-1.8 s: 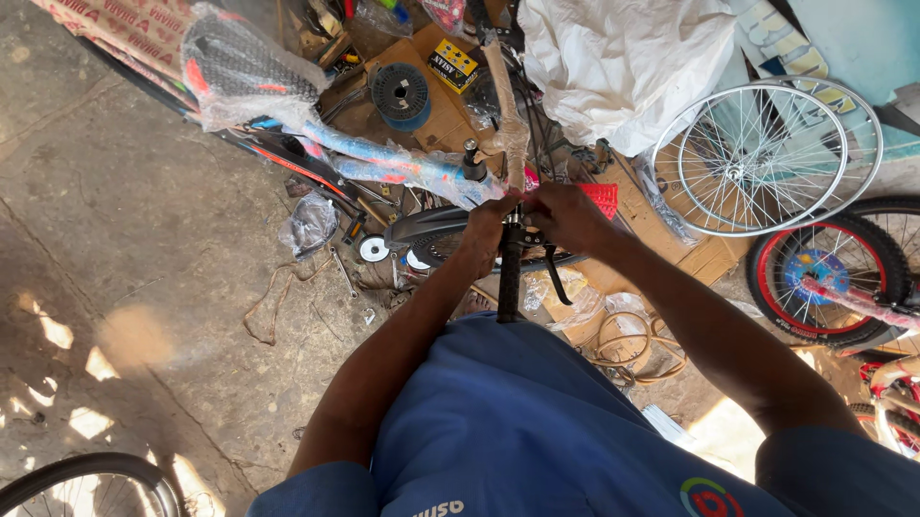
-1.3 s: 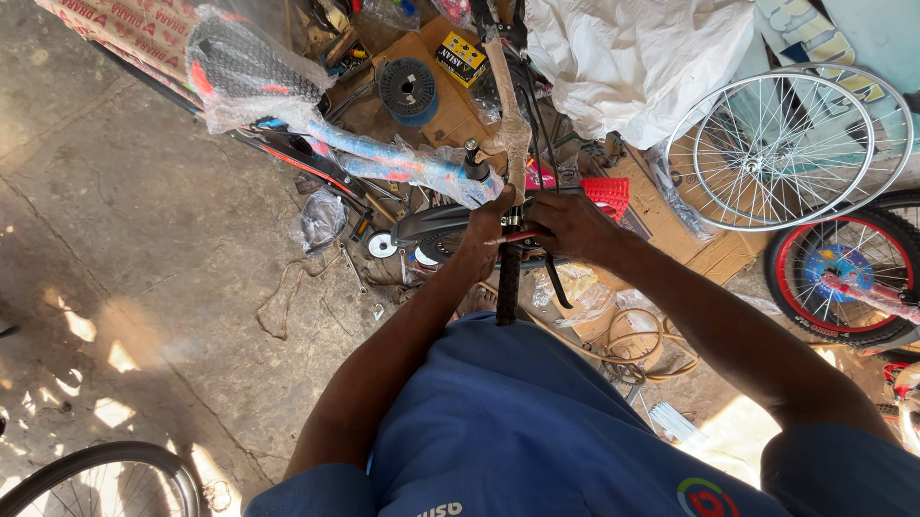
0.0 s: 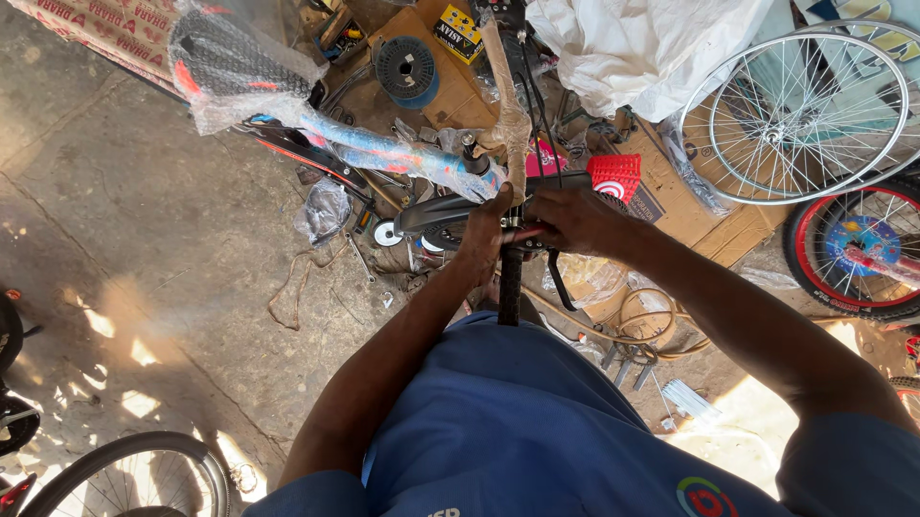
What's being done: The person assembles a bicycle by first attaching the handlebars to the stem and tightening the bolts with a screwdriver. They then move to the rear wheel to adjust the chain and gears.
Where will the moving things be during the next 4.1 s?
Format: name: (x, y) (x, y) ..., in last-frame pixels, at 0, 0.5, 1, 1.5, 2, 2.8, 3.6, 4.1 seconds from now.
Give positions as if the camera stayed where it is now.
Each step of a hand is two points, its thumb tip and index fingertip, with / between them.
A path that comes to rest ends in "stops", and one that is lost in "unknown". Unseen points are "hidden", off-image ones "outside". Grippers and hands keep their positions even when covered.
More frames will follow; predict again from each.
red screwdriver: (532, 231) (545, 224) (535, 215) (532, 202) (538, 187) (544, 211) (578, 202) (643, 265)
left hand: (507, 183)/(527, 205) (500, 181)/(524, 202) (505, 187)/(513, 202) (514, 206)/(513, 201) (509, 196)/(527, 197) (518, 204)/(524, 204) stops
right hand: (535, 237)/(533, 217) (540, 237)/(529, 219) (539, 228)/(531, 214) (533, 218)/(541, 208) (534, 210)/(535, 203) (538, 217)/(536, 211) (540, 212)/(555, 208) (629, 323)/(629, 281)

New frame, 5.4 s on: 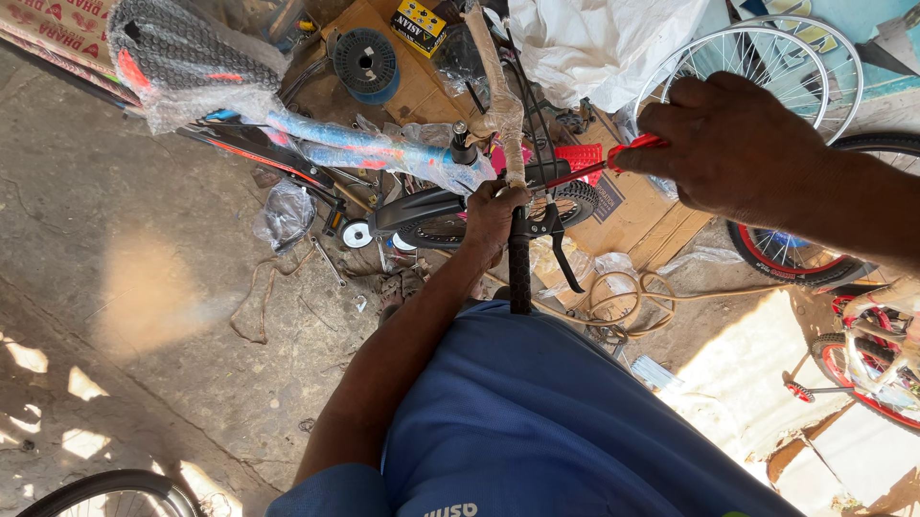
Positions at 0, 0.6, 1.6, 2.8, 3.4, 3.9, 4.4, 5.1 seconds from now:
right hand: (684, 181)/(623, 156) (702, 181)/(641, 156) (656, 162)/(612, 139) (627, 160)/(646, 160) (634, 147)/(636, 139) (652, 160)/(614, 137) (668, 175)/(628, 145) (636, 155)/(643, 147)

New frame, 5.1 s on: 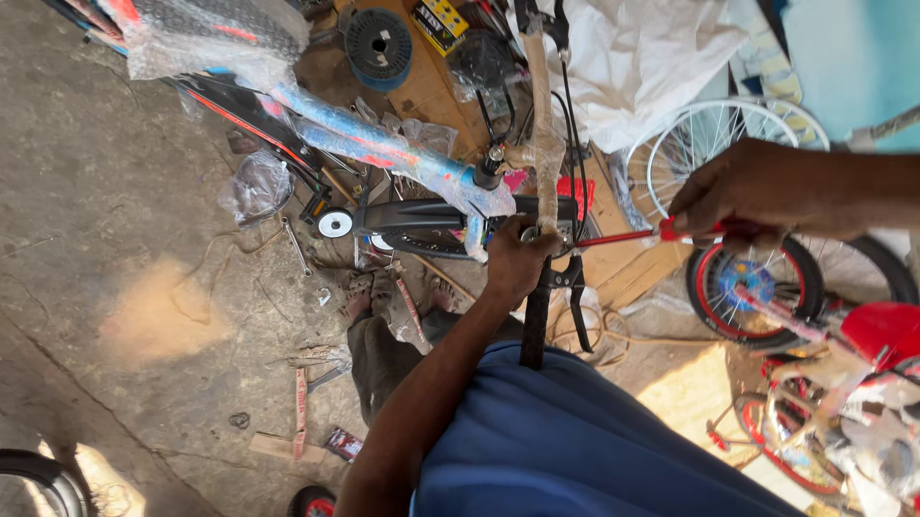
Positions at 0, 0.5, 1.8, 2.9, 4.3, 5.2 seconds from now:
red screwdriver: (667, 230) (680, 218) (687, 211) (649, 217) (644, 215) (667, 214)
left hand: (558, 235)/(546, 221) (559, 229)/(548, 218) (575, 244)/(540, 217) (567, 235)/(546, 230) stops
right hand: (696, 223)/(697, 214) (722, 225)/(708, 188) (729, 241)/(704, 202) (685, 254)/(650, 214) (723, 233)/(682, 186) (677, 209)/(669, 199)

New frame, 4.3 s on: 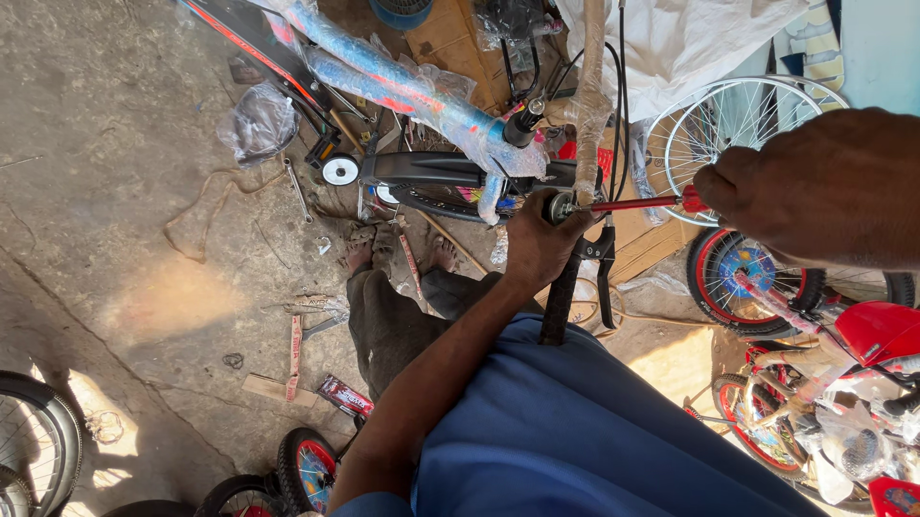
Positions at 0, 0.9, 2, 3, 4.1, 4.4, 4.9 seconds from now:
red screwdriver: (687, 200) (710, 201) (613, 193) (654, 191) (658, 204) (666, 200) (657, 202)
round black bicycle bell: (561, 207) (560, 204) hidden hidden hidden (589, 208) (589, 209)
blue plastic-wrapped child's bicycle: (438, 111) (438, 106) (468, 106) (503, 120) (512, 139) (524, 139) (520, 143)
left hand: (593, 213)/(569, 203) (592, 216)/(570, 202) (551, 187)/(535, 188) (579, 204)/(547, 209) (606, 191)/(584, 203) (578, 213)/(578, 225) (574, 238)/(569, 256)
right hand: (772, 226)/(734, 172) (724, 197)/(712, 184) (601, 231)/(631, 202) (637, 223)/(633, 199) (645, 234)/(644, 205) stops

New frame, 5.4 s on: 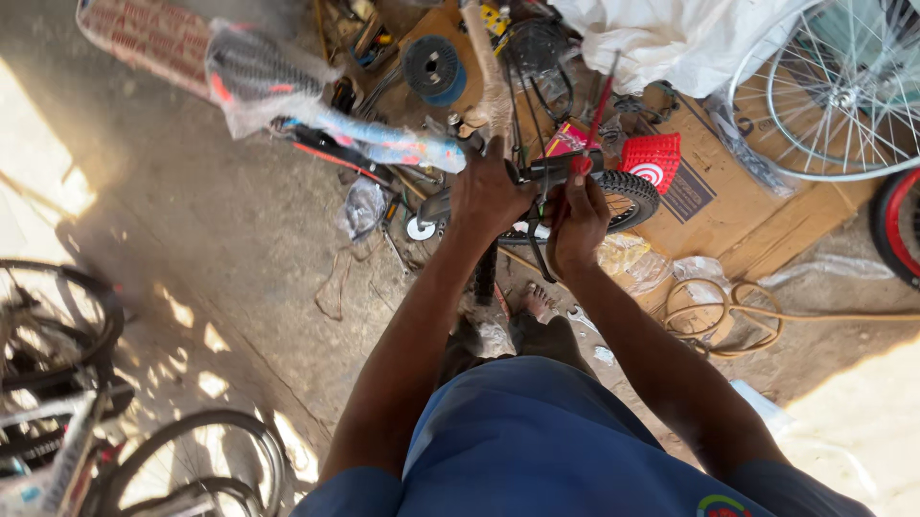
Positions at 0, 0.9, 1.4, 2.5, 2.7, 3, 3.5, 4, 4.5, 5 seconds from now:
red screwdriver: (584, 155) (565, 175) (567, 171) (578, 282) (588, 266) (586, 251) (582, 250) (583, 239) (563, 274) (574, 266)
round black bicycle bell: (506, 172) (486, 168) (489, 163) (479, 177) stops
left hand: (545, 185)/(495, 141) (516, 182)/(501, 162) (517, 176)/(516, 166) (458, 202)/(497, 224) (463, 205)/(507, 220) (477, 219)/(505, 220) (476, 212)/(520, 220) (474, 216)/(516, 200) (476, 215)/(518, 203) (458, 213)/(511, 207)
right hand: (579, 174)/(563, 182) (532, 198)/(536, 198) (531, 194)/(542, 191) (574, 311)/(589, 278) (584, 294)/(601, 263) (586, 279)/(599, 247) (590, 268)/(601, 248) (589, 262)/(595, 234) (566, 265)/(567, 259) (573, 285)/(588, 267)

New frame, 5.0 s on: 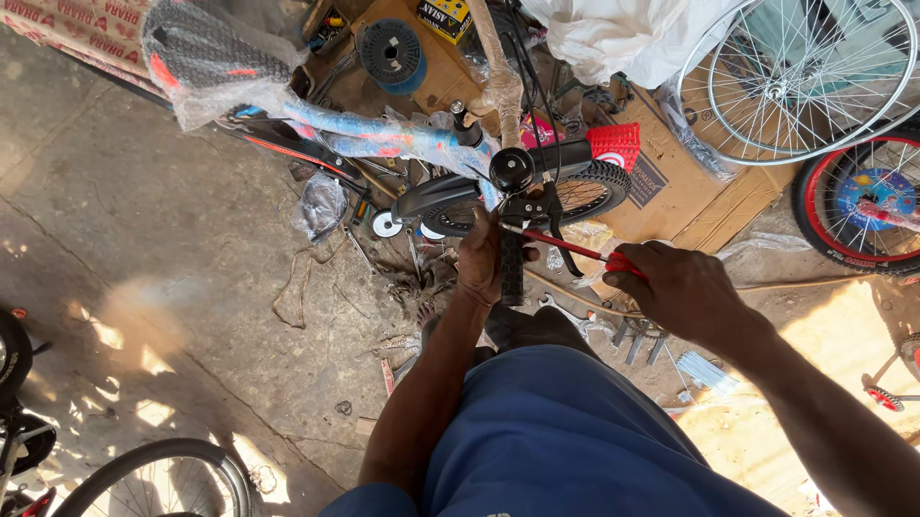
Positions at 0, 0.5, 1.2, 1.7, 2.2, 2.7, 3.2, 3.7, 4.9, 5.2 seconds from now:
red screwdriver: (609, 260) (609, 259) (602, 248) (575, 255) (583, 249) (635, 266) (627, 251) (550, 265) (560, 296) (561, 335)
left hand: (473, 209)/(525, 201) (498, 213)/(528, 205) (534, 219)/(523, 216) (520, 222)/(506, 223) (522, 220)/(510, 222) (492, 192)/(523, 215) (508, 191)/(519, 220) (515, 212)/(526, 210) (517, 293)/(507, 284) (530, 321)/(533, 301)
right hand: (612, 280)/(622, 260) (618, 255)/(621, 266) (607, 260)/(609, 248) (582, 257)/(581, 260) (588, 256)/(589, 262) (641, 276)/(638, 285) (636, 259)/(630, 273) (566, 281)/(543, 281) (582, 318)/(585, 288) (569, 361)/(568, 327)

